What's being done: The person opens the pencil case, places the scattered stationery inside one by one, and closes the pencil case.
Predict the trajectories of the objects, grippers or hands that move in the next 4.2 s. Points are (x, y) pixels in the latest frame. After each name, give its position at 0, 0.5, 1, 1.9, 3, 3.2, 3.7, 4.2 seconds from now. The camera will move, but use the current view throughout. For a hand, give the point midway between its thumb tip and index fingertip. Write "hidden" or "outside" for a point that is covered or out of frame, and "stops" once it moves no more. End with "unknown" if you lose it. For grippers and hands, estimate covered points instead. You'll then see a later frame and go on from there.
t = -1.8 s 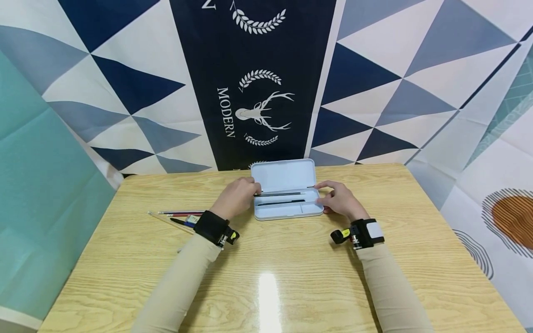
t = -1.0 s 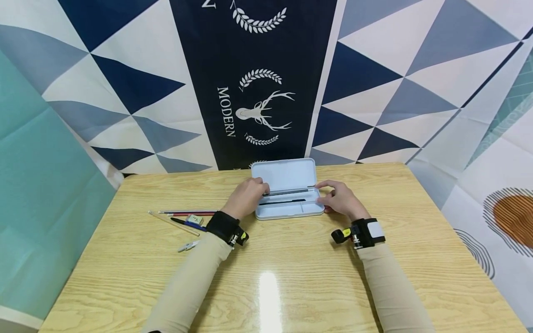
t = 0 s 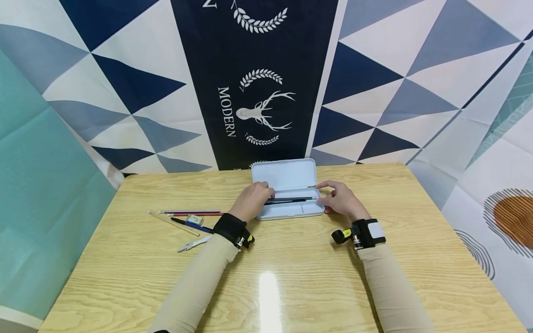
left hand: (278, 196) (279, 197) (279, 197) (273, 191) (231, 207) (223, 210) (212, 208) (195, 207)

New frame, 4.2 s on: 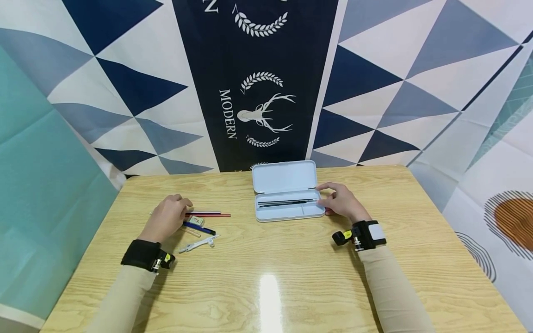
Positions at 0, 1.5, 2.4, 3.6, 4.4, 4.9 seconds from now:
blue pencil: (191, 213) (191, 211) (193, 209) (200, 201) (219, 198) (236, 199)
left hand: (196, 208) (180, 213) (180, 214) (191, 208) (206, 206) (223, 205)

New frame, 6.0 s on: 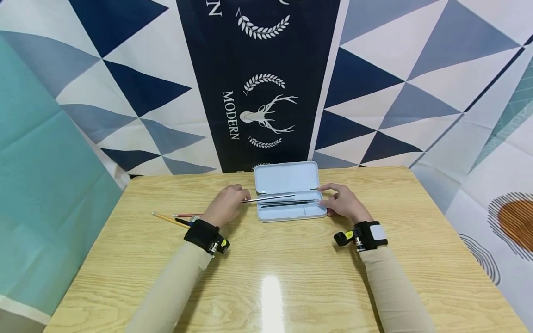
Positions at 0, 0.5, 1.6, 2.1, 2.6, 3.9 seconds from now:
blue pencil: (268, 198) (280, 197) (288, 195) (290, 197) stops
left hand: (252, 203) (264, 200) (273, 195) (277, 197) (280, 198) (281, 201)

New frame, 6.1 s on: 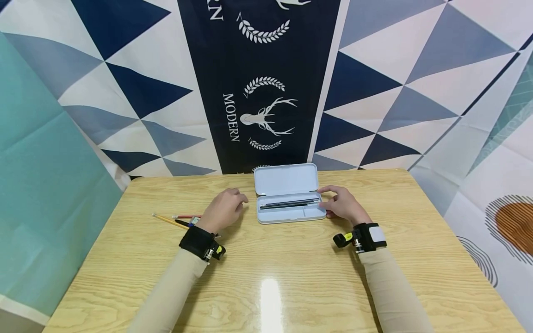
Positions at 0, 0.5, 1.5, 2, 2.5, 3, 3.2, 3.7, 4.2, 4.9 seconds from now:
red pencil: (193, 216) (193, 216) (193, 216) (193, 216) (193, 216) (193, 216) (203, 216) (203, 212) stops
left hand: (253, 203) (240, 204) (205, 206) (194, 204) (198, 208) (199, 213) stops

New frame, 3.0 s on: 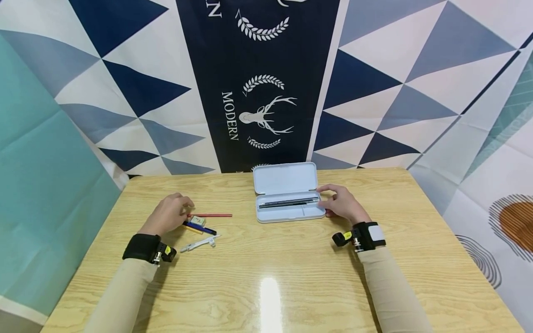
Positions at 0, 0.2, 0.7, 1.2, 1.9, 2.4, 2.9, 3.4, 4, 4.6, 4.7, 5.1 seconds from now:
red pencil: (202, 216) (202, 216) (202, 212) (202, 210) (202, 209) (200, 206) (207, 202) (216, 200) (227, 200) (239, 199) (241, 199) (250, 198)
left hand: (198, 212) (199, 213) (199, 215) (199, 215) (198, 213) (197, 210) (204, 208) (212, 206) (220, 204) (233, 203) (235, 202) (243, 200)

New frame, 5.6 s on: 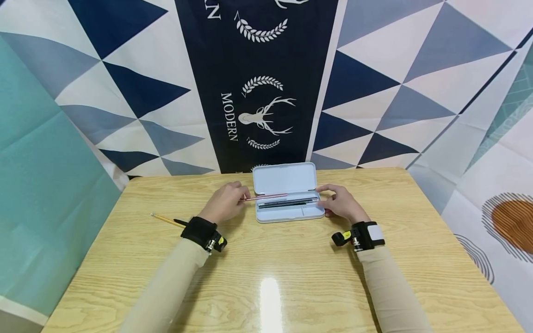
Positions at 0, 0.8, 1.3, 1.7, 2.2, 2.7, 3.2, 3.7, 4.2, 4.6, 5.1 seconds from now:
red pencil: (261, 198) (279, 197) (286, 195) (292, 192) (292, 193) (290, 194) (290, 197) stops
left hand: (254, 200) (270, 199) (278, 199) (282, 195) (284, 195) (283, 197) (282, 197) (281, 199) (282, 199) (282, 200) (282, 195)

